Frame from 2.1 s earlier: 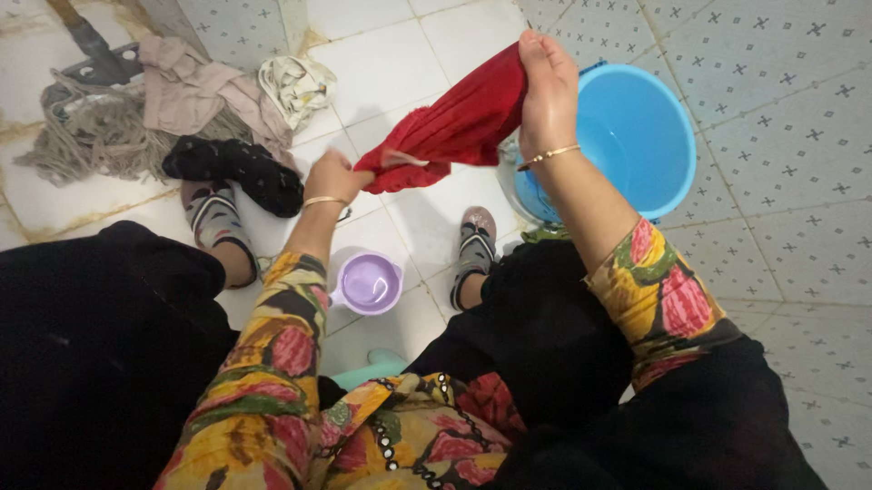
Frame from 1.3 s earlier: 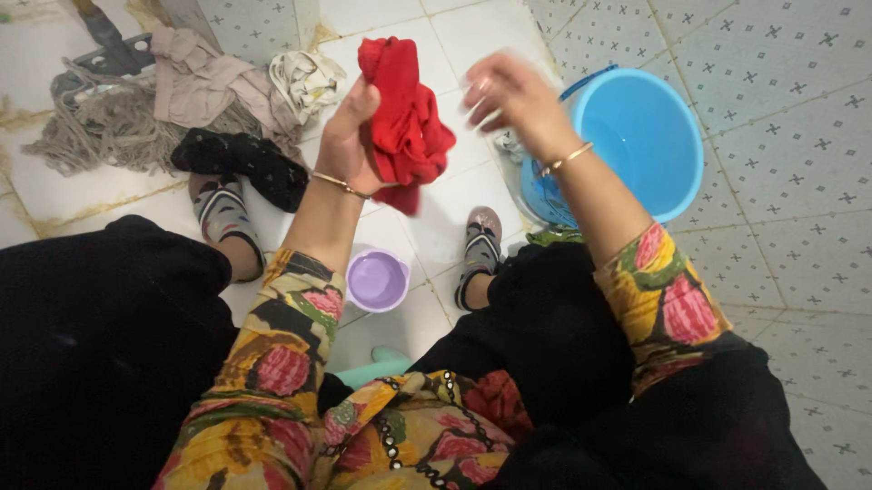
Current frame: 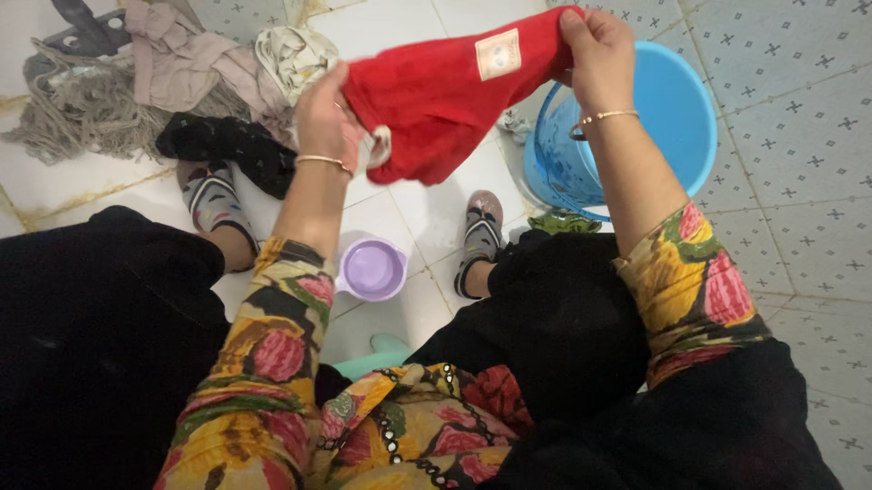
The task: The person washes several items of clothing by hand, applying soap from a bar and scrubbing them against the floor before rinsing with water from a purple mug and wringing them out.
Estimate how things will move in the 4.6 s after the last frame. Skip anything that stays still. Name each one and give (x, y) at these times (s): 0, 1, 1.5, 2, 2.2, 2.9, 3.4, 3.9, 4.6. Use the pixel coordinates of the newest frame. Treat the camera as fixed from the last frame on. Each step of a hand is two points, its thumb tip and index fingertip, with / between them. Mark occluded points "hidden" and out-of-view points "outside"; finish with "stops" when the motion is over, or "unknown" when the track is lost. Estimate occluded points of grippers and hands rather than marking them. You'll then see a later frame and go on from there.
red shorts: (443, 98) (419, 101) (419, 121) (431, 97) (419, 153) (378, 119) stops
small black patterned garment: (229, 147) (229, 147) (229, 147) (229, 147) (229, 147) (229, 147) (229, 147) (203, 121) (291, 148)
purple plastic mug: (372, 268) (372, 268) (372, 268) (372, 268) (372, 268) (372, 268) (372, 212) (414, 163) (643, 116)
left hand: (337, 67)/(353, 62) (366, 108)/(365, 55) (372, 102)/(355, 80) (345, 79)/(364, 43) (366, 85)/(372, 54) (336, 222)/(352, 213) (363, 184)/(366, 183) (305, 184)/(291, 161) (367, 202)/(361, 196)
right hand: (567, 11)/(561, 28) (447, 105)/(465, 91) (506, 81)/(501, 77) (513, 90)/(514, 71) (504, 104)/(496, 88) (430, 289)/(389, 257) (382, 230)/(403, 221) (418, 158)/(451, 159) (629, 130)/(665, 128)

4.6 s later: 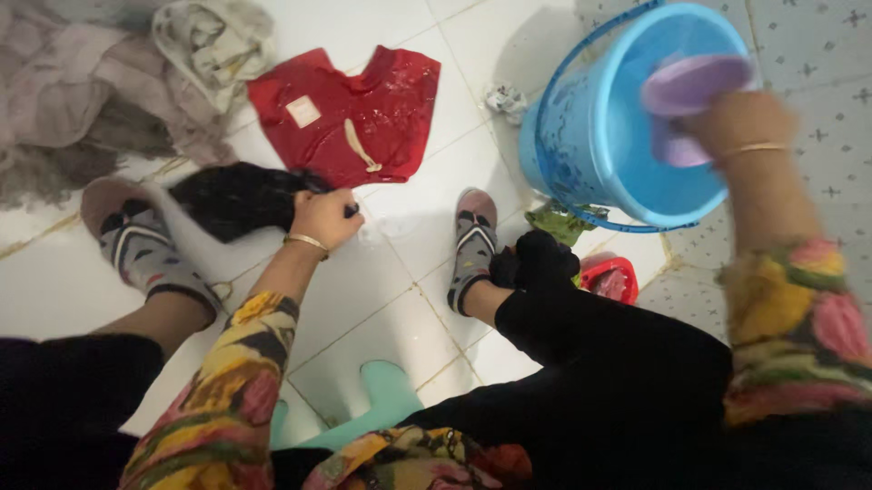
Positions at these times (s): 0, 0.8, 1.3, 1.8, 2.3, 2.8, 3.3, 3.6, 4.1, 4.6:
small black patterned garment: (252, 199) (347, 91) (367, 134) (387, 123) (382, 20) (358, 63) stops
purple plastic mug: (692, 106) (699, 82) (619, 121) (446, 179) (482, 176) (464, 197) (418, 224) (346, 240) (345, 221) (345, 221)
soap bar in crumpled wrapper: (505, 101) (505, 101) (505, 101) (505, 101) (505, 101) (505, 101) (505, 101) (505, 101) (507, 78) (354, 39)
left hand: (360, 220)/(353, 212) (322, 100)/(328, 40) (380, 141)/outside (376, 182)/(405, 73) (359, 49)/(408, 1) (395, 159)/(405, 145) (383, 126)/(376, 141) (357, 169)/(361, 141) (367, 136)/(371, 127) (338, 182)/(348, 165)
right hand: (671, 114)/(718, 108) (692, 113)/(708, 113) (639, 148)/(658, 134) (477, 211)/(498, 174) (509, 204)/(530, 168) (457, 212)/(501, 157) (426, 216)/(449, 183) (393, 256)/(381, 248) (505, 82)/(526, 73) (358, 77)/(354, 73)

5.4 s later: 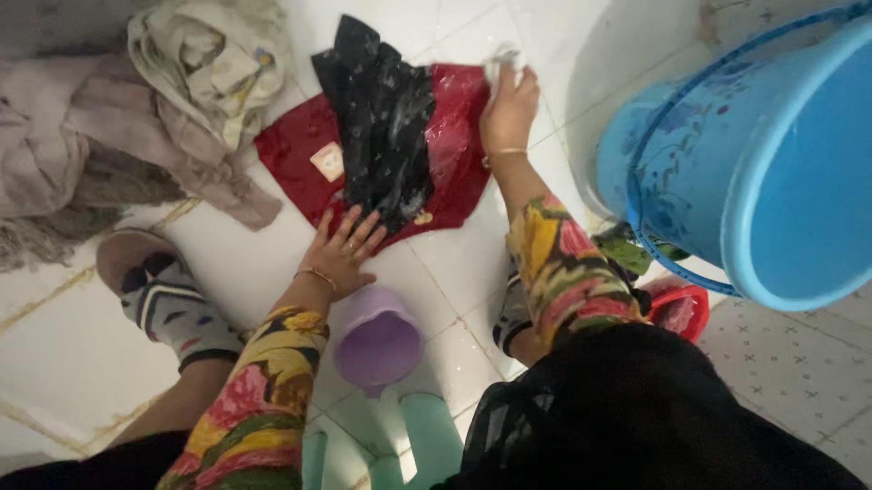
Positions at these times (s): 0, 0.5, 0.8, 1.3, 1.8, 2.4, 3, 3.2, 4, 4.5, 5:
red shorts: (375, 157) (375, 157) (375, 157) (375, 157) (375, 157) (397, 123) (396, 156) (375, 157) (380, 180) (598, 280) (652, 461)
small black patterned garment: (381, 125) (381, 125) (381, 125) (381, 125) (381, 125) (372, 127) (386, 168) (389, 183) (395, 200) (592, 312) (673, 455)
cream animal-print baby shirt: (207, 65) (207, 65) (207, 65) (207, 65) (207, 65) (207, 65) (207, 65) (207, 65) (207, 65) (211, 34) (391, 125)
soap bar in crumpled wrapper: (503, 65) (362, 162) (319, 92) (381, 176) (504, 100) (577, 110) stops
left hand: (373, 280)/(381, 229) (371, 277)/(379, 223) (372, 271)/(381, 217) (370, 275)/(379, 222) (366, 265)/(373, 212) (349, 138)/(322, 148) (388, 219)/(369, 144) (383, 181)/(372, 128) (378, 231)/(359, 156) (284, 160)/(257, 98) (402, 150)/(382, 122)
right hand: (461, 108)/(461, 97) (391, 141)/(388, 136) (347, 107)/(344, 99) (416, 177)/(418, 175) (524, 122)/(527, 102) (407, 137)/(407, 132) (392, 203)/(391, 119) (387, 184)/(376, 125) (402, 202)/(409, 165) (595, 326)/(593, 289) (571, 363)/(573, 278)

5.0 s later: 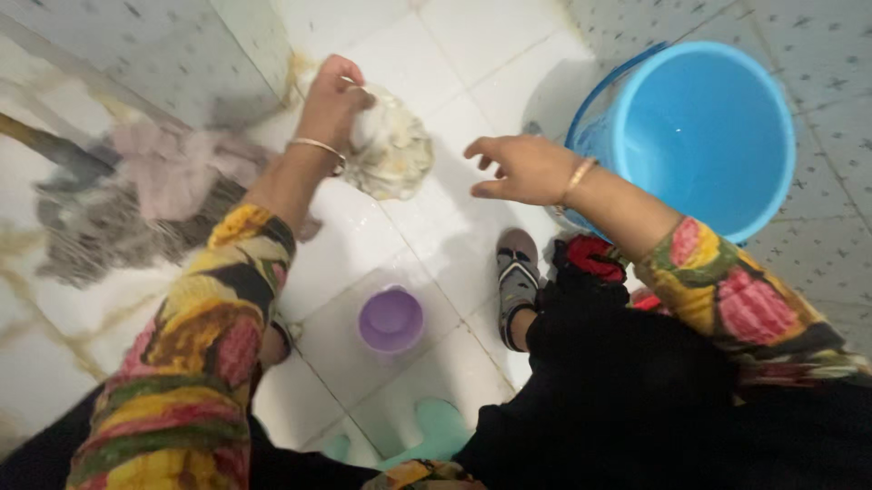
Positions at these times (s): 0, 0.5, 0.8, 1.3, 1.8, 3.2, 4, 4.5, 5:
cream animal-print baby shirt: (386, 143) (447, 96) (463, 123) (403, 134) (430, 135) (408, 93) (393, 92) (415, 88) (363, 147)
left hand: (370, 101)/(357, 85) (424, 120)/(405, 19) (450, 138)/(410, 48) (409, 77)/(413, 92) (391, 106)/(351, 67) (352, 32)/(368, 40) (302, 36)/(324, 37) (323, 206)/(318, 148) (349, 89)/(320, 128)
right hand: (473, 194)/(470, 154) (476, 102)/(456, 69) (512, 93)/(483, 59) (460, 105)/(473, 124) (447, 86)/(441, 58) (475, 28)/(468, 21) (477, 43)/(487, 38) outside (478, 88)/(488, 45)

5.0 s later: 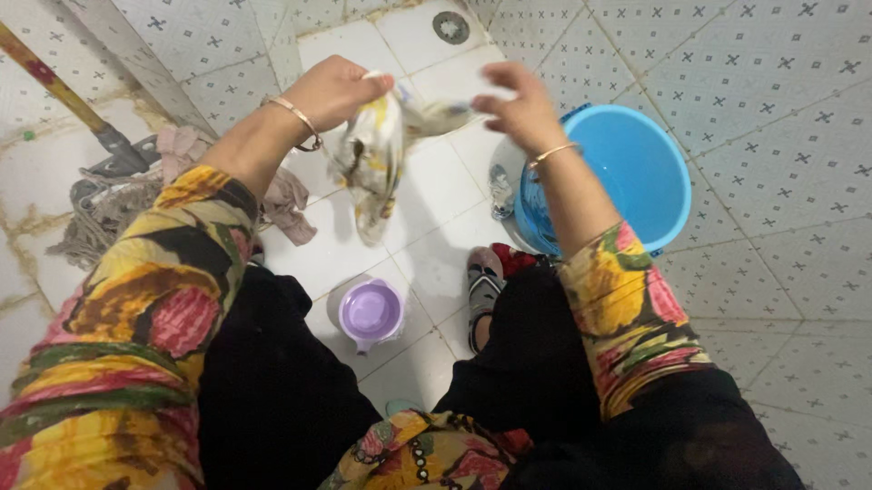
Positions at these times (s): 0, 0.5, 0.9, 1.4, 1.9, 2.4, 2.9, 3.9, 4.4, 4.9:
purple plastic mug: (371, 310) (371, 310) (371, 310) (371, 310) (371, 310) (371, 310) (371, 310) (376, 276) (534, 122) (579, 123)
cream animal-print baby shirt: (377, 147) (385, 98) (398, 124) (441, 97) (405, 149) (433, 113) (407, 136) (373, 170) stops
left hand: (390, 85)/(358, 115) (402, 90)/(398, 51) (404, 60)/(405, 35) (348, 110)/(341, 97) (324, 113)/(301, 58) (325, 112)/(313, 102) (290, 89)/(292, 79) (339, 252)/(341, 254) (338, 242)/(338, 235) (340, 260)/(343, 250)
right hand: (477, 100)/(485, 73) (400, 142)/(387, 139) (417, 105)/(407, 108) (590, 18)/(583, 24) (511, 84)/(521, 71) (557, 71)/(558, 62) (524, 105)/(522, 93) (381, 281)/(396, 273) (571, 85)/(568, 121) (562, 204)/(583, 199)

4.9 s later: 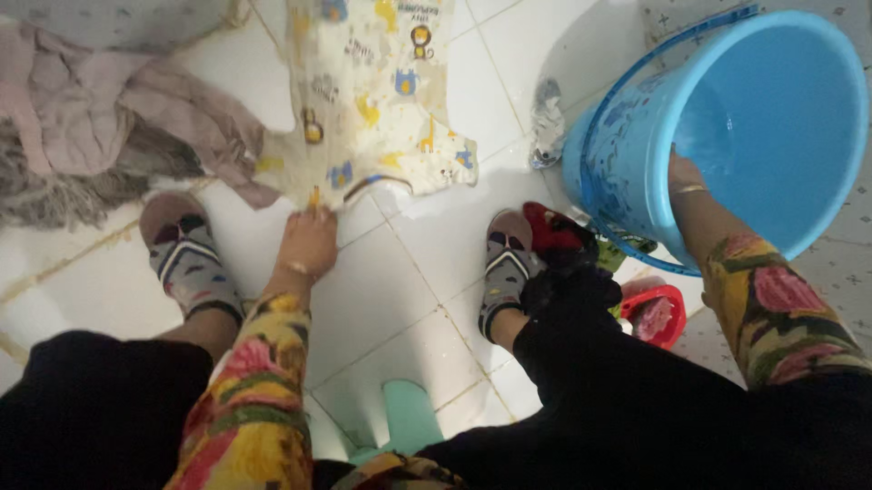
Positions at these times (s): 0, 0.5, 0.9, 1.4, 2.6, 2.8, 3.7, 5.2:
purple plastic mug: (734, 104) (785, 84) (479, 139) (387, 221) (428, 237) stops
cream animal-print baby shirt: (368, 106) (363, 76) stops
soap bar in crumpled wrapper: (548, 125) (548, 125) (548, 125) (548, 125) (390, 103) (362, 128) (399, 181) (382, 205)
left hand: (324, 234)/(328, 214) (368, 194)/(368, 165) (396, 199)/(401, 162) (369, 165)/(344, 119) (366, 211)/(320, 163) (370, 212)/(329, 166) stops
right hand: (636, 168)/(668, 161) (780, 164)/(795, 170) (514, 181)/(530, 146) (416, 238)/(429, 221) (384, 102)/(372, 91) (361, 148)/(353, 141) (394, 145)/(393, 147) (395, 158)/(387, 134)

